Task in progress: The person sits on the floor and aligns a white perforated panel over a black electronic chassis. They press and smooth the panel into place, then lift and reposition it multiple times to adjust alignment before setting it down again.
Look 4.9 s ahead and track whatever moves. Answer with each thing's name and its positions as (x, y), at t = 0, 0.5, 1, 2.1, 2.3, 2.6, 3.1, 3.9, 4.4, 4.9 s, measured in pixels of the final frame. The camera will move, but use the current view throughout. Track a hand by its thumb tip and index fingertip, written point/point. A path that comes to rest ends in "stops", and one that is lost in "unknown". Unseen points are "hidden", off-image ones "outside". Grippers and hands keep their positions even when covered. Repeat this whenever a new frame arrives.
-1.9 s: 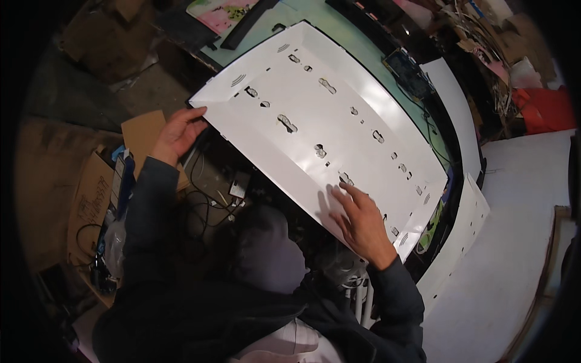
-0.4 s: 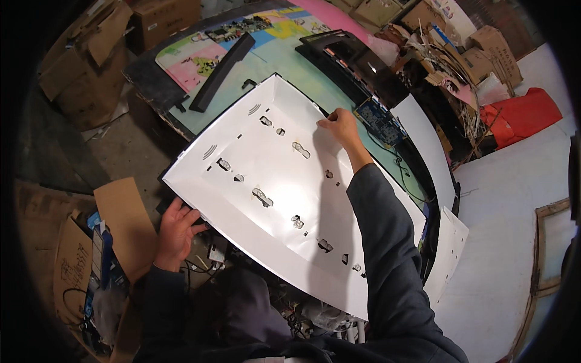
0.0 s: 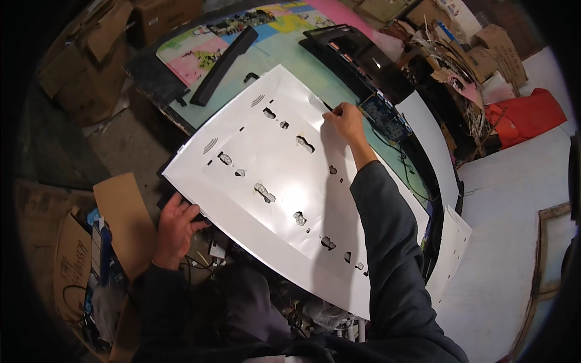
white perforated reflector sheet: (306, 183) (305, 183) (307, 185) (305, 186) (306, 186) (306, 186) (303, 185) (307, 186) (306, 186) (315, 195)
left hand: (196, 204)/(196, 186) (197, 203)/(197, 186) (198, 204)/(196, 187) (196, 197)/(198, 183) (183, 184)/(184, 175) (167, 168)/(174, 165) (186, 140)/(187, 145) (180, 147)/(188, 141) (181, 144)/(188, 137) (170, 142)/(173, 135)
right hand: (326, 116)/(335, 116) (326, 116)/(334, 114) (325, 115)/(333, 113) (321, 99)/(329, 105) (321, 99)/(328, 106) (319, 100)/(328, 101) (279, 102)/(264, 81) (276, 102)/(262, 81) (272, 106)/(266, 82) (338, 172)/(345, 149)

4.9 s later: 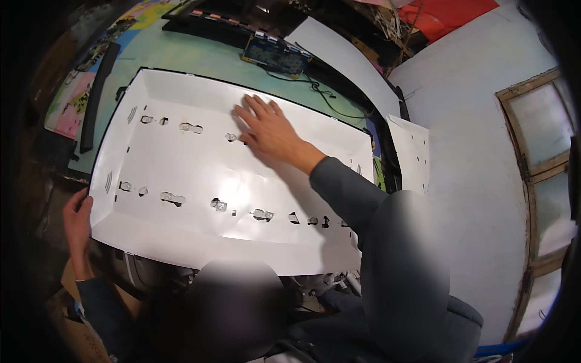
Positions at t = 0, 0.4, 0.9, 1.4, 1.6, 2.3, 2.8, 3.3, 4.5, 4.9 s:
left hand: (87, 198)/(87, 189) (87, 197)/(86, 189) (88, 198)/(84, 187) (89, 200)/(83, 184) (89, 201)/(82, 184) (89, 208)/(81, 191) (91, 209)/(82, 192) (90, 206)/(82, 189) (92, 206)/(83, 190) (140, 225)/(124, 197)
right hand: (243, 135)/(238, 109) (293, 127)/(287, 108) (288, 133)/(285, 109) (280, 171)/(278, 144) (298, 172)/(303, 145) (349, 171)/(349, 170) (344, 168)/(346, 166) (352, 171)/(351, 167) (350, 165)/(349, 166) (354, 170)/(351, 164)

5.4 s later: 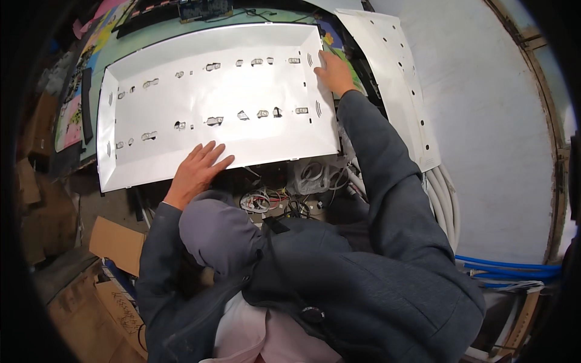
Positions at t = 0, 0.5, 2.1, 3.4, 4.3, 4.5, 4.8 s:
left hand: (217, 172)/(231, 157) (233, 173)/(251, 160) (235, 175)/(251, 163) (234, 171)/(248, 155) (232, 166)/(249, 148) stops
right hand: (316, 72)/(321, 54) (316, 56)/(325, 47) (318, 49)/(323, 49) (322, 35)/(322, 32) (322, 39)/(332, 39) (319, 47)/(329, 45) (316, 47)/(327, 48)

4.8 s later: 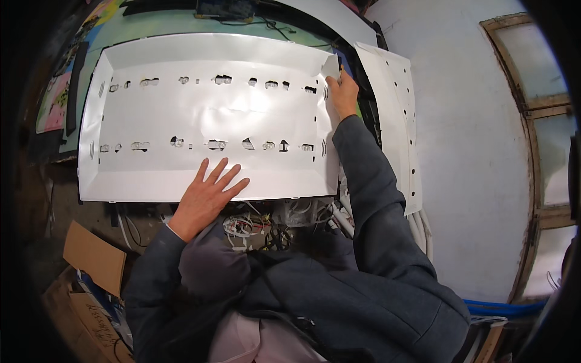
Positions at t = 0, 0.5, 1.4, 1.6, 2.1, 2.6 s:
left hand: (225, 194)/(245, 178) (235, 197)/(259, 183) (244, 199)/(266, 187) (243, 199)/(265, 188) (239, 196)/(261, 185) (235, 196)/(258, 186)
right hand: (328, 78)/(337, 81) (326, 80)/(335, 82) (332, 81)/(340, 87) (331, 79)/(340, 88) (330, 130)/(341, 144) (322, 162)/(326, 161)

